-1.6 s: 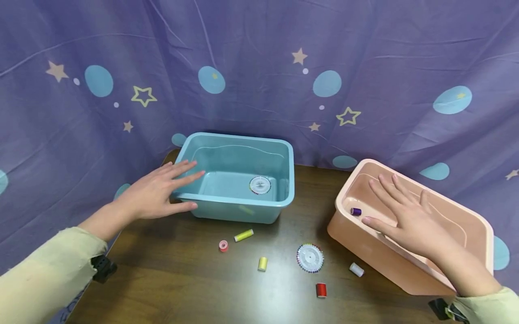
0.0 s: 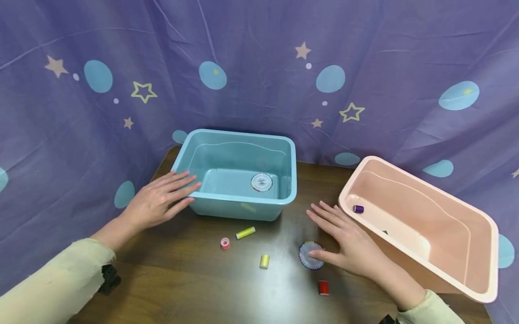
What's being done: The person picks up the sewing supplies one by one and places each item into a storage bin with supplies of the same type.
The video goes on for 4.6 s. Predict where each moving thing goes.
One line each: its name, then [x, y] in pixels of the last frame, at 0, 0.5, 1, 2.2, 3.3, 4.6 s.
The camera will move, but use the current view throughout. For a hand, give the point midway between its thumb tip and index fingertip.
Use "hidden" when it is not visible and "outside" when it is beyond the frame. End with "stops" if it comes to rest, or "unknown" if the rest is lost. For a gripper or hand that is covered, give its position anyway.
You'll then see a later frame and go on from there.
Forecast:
right hand: [301, 233] [300, 240] [305, 245] [304, 255] [300, 259] [299, 256]

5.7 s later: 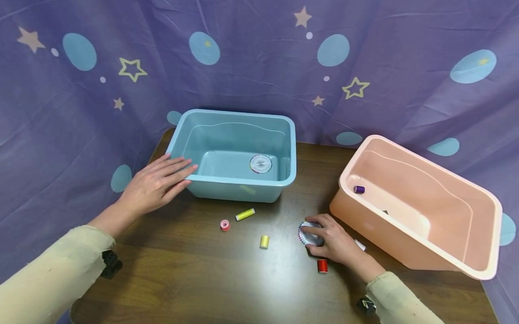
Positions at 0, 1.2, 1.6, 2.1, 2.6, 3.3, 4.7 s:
round white wheel of sewing pins: [311, 234] [308, 229] [307, 224] [307, 217] [309, 208] [301, 171] [250, 135]
right hand: [298, 238] [295, 234] [294, 230] [294, 220] [296, 212] [287, 176] [240, 139]

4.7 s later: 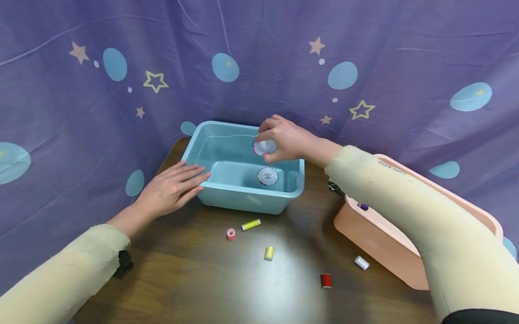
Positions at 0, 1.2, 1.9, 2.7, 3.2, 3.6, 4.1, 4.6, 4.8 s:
round white wheel of sewing pins: [264, 146] [259, 159] [263, 186] stops
left hand: [200, 183] [201, 182] [200, 183] [202, 182] [206, 179] [213, 176] [227, 175] [239, 180] [245, 183]
right hand: [254, 150] [249, 161] [250, 161] [267, 162] [293, 164] [313, 164] [344, 174] [374, 193] [385, 200]

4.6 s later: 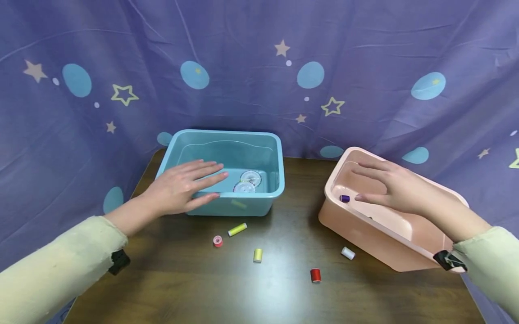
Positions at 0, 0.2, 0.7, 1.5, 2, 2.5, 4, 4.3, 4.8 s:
left hand: [216, 187] [223, 189] [236, 200] [245, 213] [248, 221] [250, 230] [242, 240] [241, 240] [236, 239]
right hand: [348, 186] [359, 192] [381, 212] [417, 215] [409, 226] [402, 237] [419, 244] stops

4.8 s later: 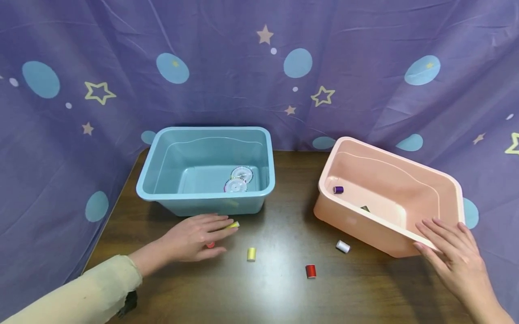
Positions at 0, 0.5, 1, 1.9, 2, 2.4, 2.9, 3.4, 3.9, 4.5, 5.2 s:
pink thread spool: [210, 244] [210, 244] [210, 244] [210, 244] [210, 244] [210, 244] [210, 244] [209, 243] [208, 244] [213, 242] [228, 229]
left hand: [225, 241] [214, 243] [209, 243] [206, 241] [205, 241] [204, 243] [205, 244] [206, 243] [206, 243] [211, 242] [226, 231]

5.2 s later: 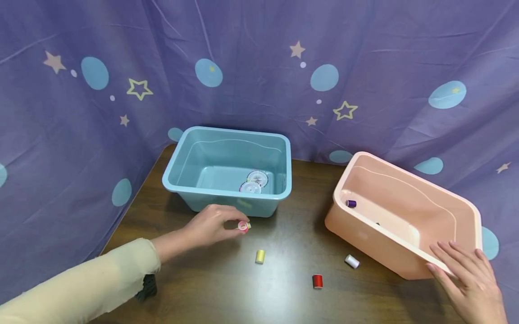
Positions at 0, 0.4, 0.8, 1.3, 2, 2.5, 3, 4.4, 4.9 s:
pink thread spool: [242, 228] [259, 217] [284, 208] [319, 200] [352, 192] [371, 190] [380, 193] hidden hidden
left hand: [241, 229] [258, 221] [281, 211] [315, 202] [345, 195] [364, 192] [373, 195] [385, 206] [382, 202]

